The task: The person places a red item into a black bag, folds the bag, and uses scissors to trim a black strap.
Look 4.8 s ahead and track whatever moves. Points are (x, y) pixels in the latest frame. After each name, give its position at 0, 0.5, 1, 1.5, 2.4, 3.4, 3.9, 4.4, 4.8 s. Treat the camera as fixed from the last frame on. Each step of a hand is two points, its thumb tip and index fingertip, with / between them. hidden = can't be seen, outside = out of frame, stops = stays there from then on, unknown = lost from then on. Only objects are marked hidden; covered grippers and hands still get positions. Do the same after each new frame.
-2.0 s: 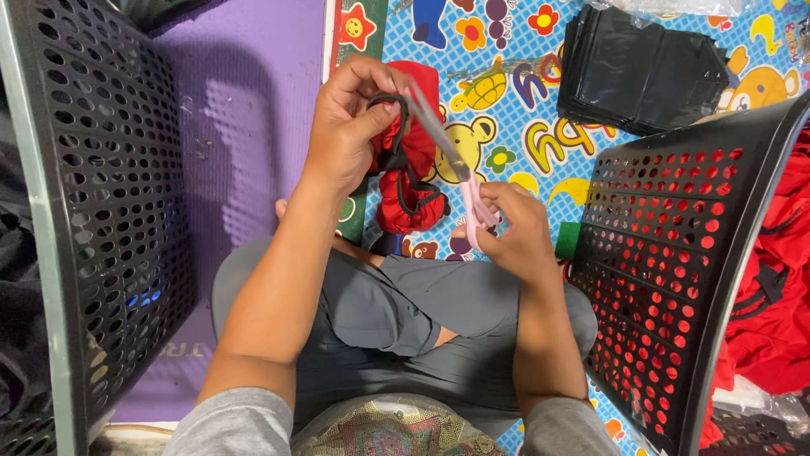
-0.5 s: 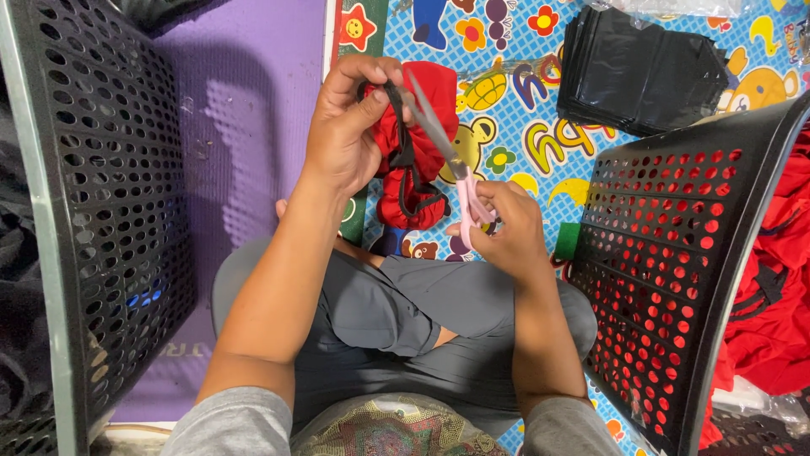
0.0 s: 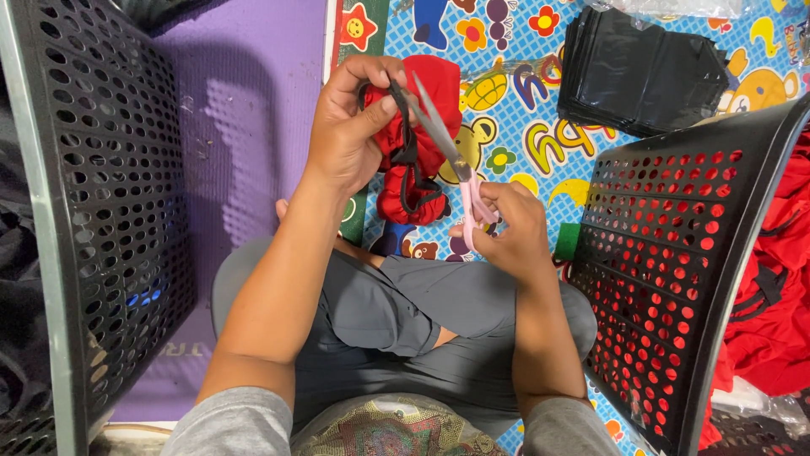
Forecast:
pink-handled scissors: (462, 170) (460, 171) (460, 170) (462, 169) (464, 162) (482, 152) (482, 151) (485, 148) (508, 135)
red fabric item with black trim: (415, 139) (416, 139) (414, 139) (413, 138) (409, 138) (408, 136) (409, 136) (409, 138) (433, 165)
left hand: (397, 100)/(382, 86) (403, 101)/(388, 90) (404, 100)/(382, 87) (401, 102)/(381, 87) (394, 93)/(377, 78) (394, 89)/(376, 77) (393, 89)/(382, 75) (401, 96)/(389, 99) (457, 154)/(456, 148)
right hand: (457, 223)/(477, 199) (452, 217)/(476, 201) (475, 213)/(479, 202) (479, 211)/(482, 201) (462, 207)/(488, 204) (479, 203)/(493, 192) (491, 205)/(494, 189) (477, 204)/(488, 183) (468, 180)/(494, 164)

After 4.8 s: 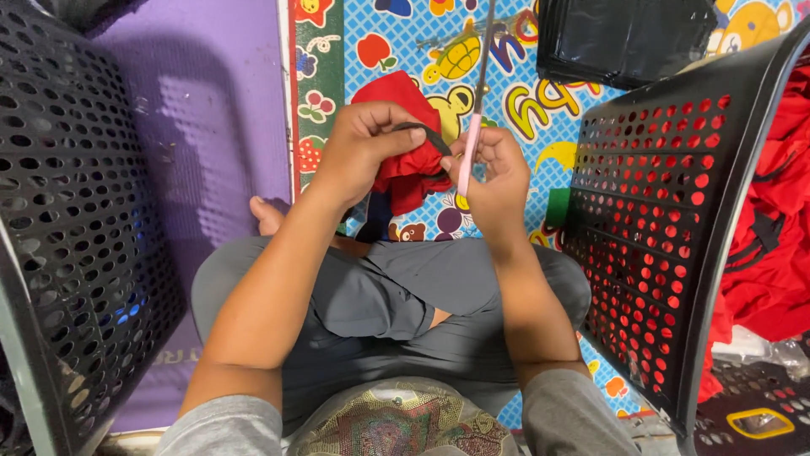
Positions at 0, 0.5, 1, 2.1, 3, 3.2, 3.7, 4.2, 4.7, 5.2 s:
pink-handled scissors: (478, 104) (489, 95) (492, 91) (467, 139) (473, 137) (464, 139) (467, 135) (471, 136) (459, 138) (464, 135)
red fabric item with black trim: (402, 146) (403, 155) (402, 154) (374, 138) (370, 133) (368, 132) (369, 131) stops
left hand: (425, 132)/(424, 125) (433, 140)/(437, 118) (416, 127)/(410, 119) (383, 104)/(382, 83) (372, 94)/(370, 83) (371, 89)/(370, 79) (371, 88)/(367, 77) (366, 86)/(363, 74) (364, 84)/(360, 72) (360, 84)/(359, 72)
right hand: (442, 158)/(467, 138) (449, 151)/(467, 133) (452, 149)/(472, 135) (496, 179)/(499, 170) (481, 181)/(500, 167) (479, 179)/(497, 175) (504, 174)/(499, 172) (480, 180)/(500, 175) (483, 178)/(486, 168) (495, 178)/(495, 181)

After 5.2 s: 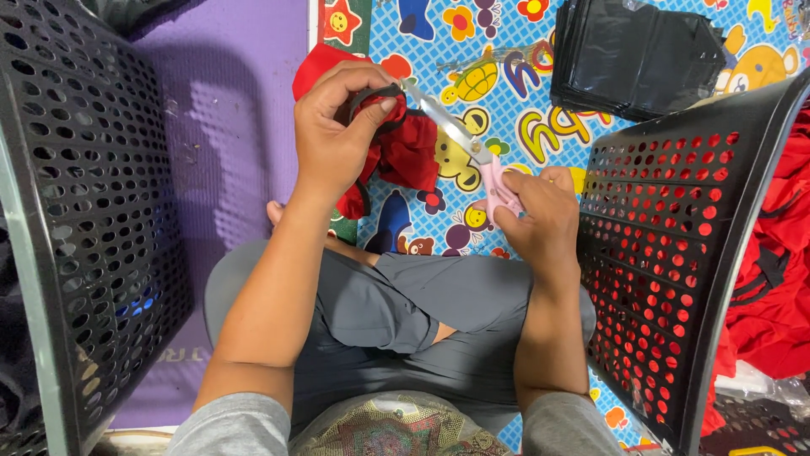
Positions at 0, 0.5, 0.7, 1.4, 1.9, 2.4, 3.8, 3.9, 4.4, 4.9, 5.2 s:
left hand: (389, 100)/(390, 89) (394, 107)/(395, 94) (394, 108)/(396, 95) (392, 112)/(394, 95) (390, 108)/(392, 98) (383, 102)/(386, 93) (389, 102)/(393, 96) (390, 103)/(395, 97) (396, 113)/(397, 106) stops
right hand: (509, 197)/(509, 200) (498, 201)/(502, 193) (504, 199)/(504, 190) (515, 190)/(509, 190) (495, 197)/(504, 189) (478, 198)/(504, 186) (490, 190)/(520, 198) (487, 194)/(514, 193) (496, 194)/(503, 189) (496, 191)/(504, 198) (484, 192)/(509, 190)

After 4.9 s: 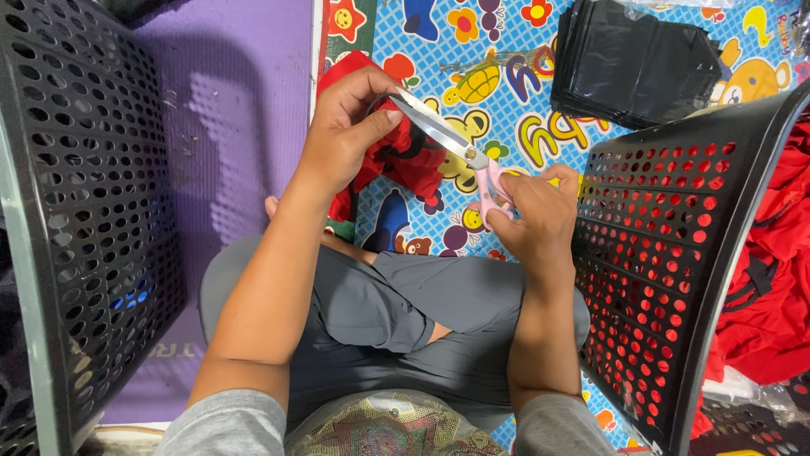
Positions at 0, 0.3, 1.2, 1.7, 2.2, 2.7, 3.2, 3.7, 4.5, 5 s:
pink-handled scissors: (475, 157) (492, 147) (468, 159) (477, 157) (467, 159) (468, 157) (493, 140) (473, 155) stops
left hand: (400, 112)/(399, 104) (397, 108)/(398, 102) (398, 110)/(397, 102) (395, 107)/(397, 104) (393, 106)/(394, 96) (392, 106)/(392, 94) (382, 100)/(388, 99) (399, 99)/(381, 69) (404, 104)/(380, 78) (403, 100)/(383, 78)
right hand: (498, 194)/(505, 200) (486, 194)/(511, 193) (482, 199)/(497, 206) (466, 203)/(495, 195) (476, 198)/(496, 205) (466, 193)/(496, 200) (470, 194)/(503, 182) (480, 198)/(496, 196) (499, 193)/(502, 200) (495, 194)/(499, 191)

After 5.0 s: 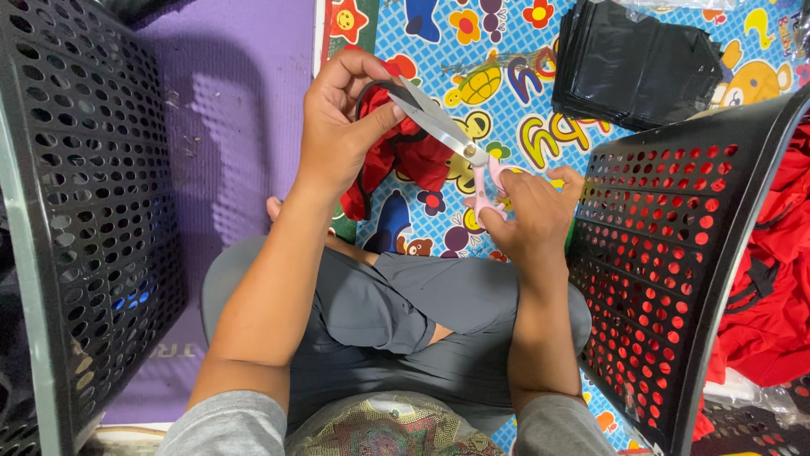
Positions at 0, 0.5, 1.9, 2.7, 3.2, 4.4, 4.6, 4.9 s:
pink-handled scissors: (475, 155) (488, 150) (522, 132) (572, 124) (514, 117) (551, 141) (557, 140) (646, 159)
red fabric item with black trim: (399, 142) (403, 139) (397, 125) (467, 118) (434, 123) (425, 112) (455, 111) (484, 122)
left hand: (405, 102)/(385, 80) (406, 107)/(386, 82) (413, 114)/(399, 101) (483, 185)/(467, 157) (434, 129)/(443, 136) (447, 186)/(468, 160) (443, 175)/(472, 146) (399, 111)/(407, 90)
right hand: (497, 196)/(501, 192) (498, 186)/(508, 196) (496, 186)/(511, 176) (503, 157)/(537, 129) (475, 169)/(496, 159) (479, 169)/(525, 157) (503, 165)/(535, 157) (565, 163)/(594, 168)

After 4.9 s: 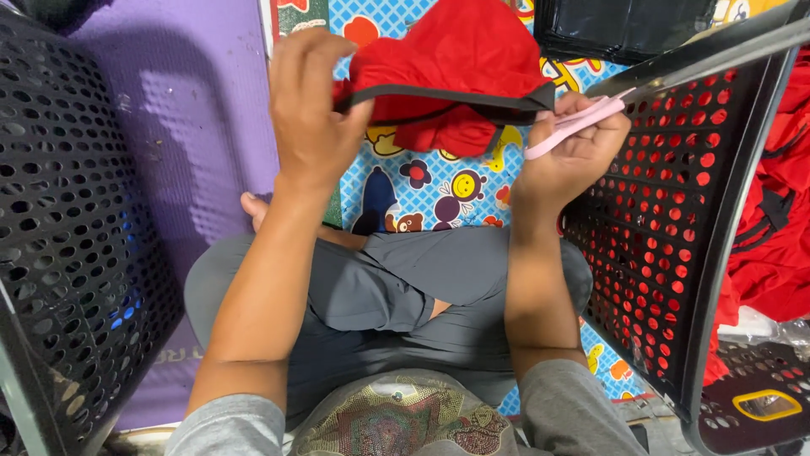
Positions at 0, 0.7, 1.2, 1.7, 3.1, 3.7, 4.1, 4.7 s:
pink-handled scissors: (633, 95) (554, 69) (552, 41) (504, 53) (537, 104) (537, 79) (535, 75) (496, 99)
red fabric item with black trim: (445, 79) (423, 89) (365, 66) (341, 68) (408, 80) (408, 92) (404, 98) (403, 80)
left hand: (351, 79)/(351, 54) (318, 83)/(316, 51) (284, 59)/(204, 3) (365, 89)/(356, 74) (437, 126)/(429, 124) (432, 119)/(419, 71) (421, 104)/(430, 101) (414, 100)/(419, 90)
right hand: (543, 112)/(575, 114) (491, 111)/(526, 95) (497, 88)/(517, 86) (464, 104)/(482, 98) (466, 125)/(503, 117) (465, 123)/(493, 109) (464, 119)/(494, 106) (445, 126)/(480, 115)

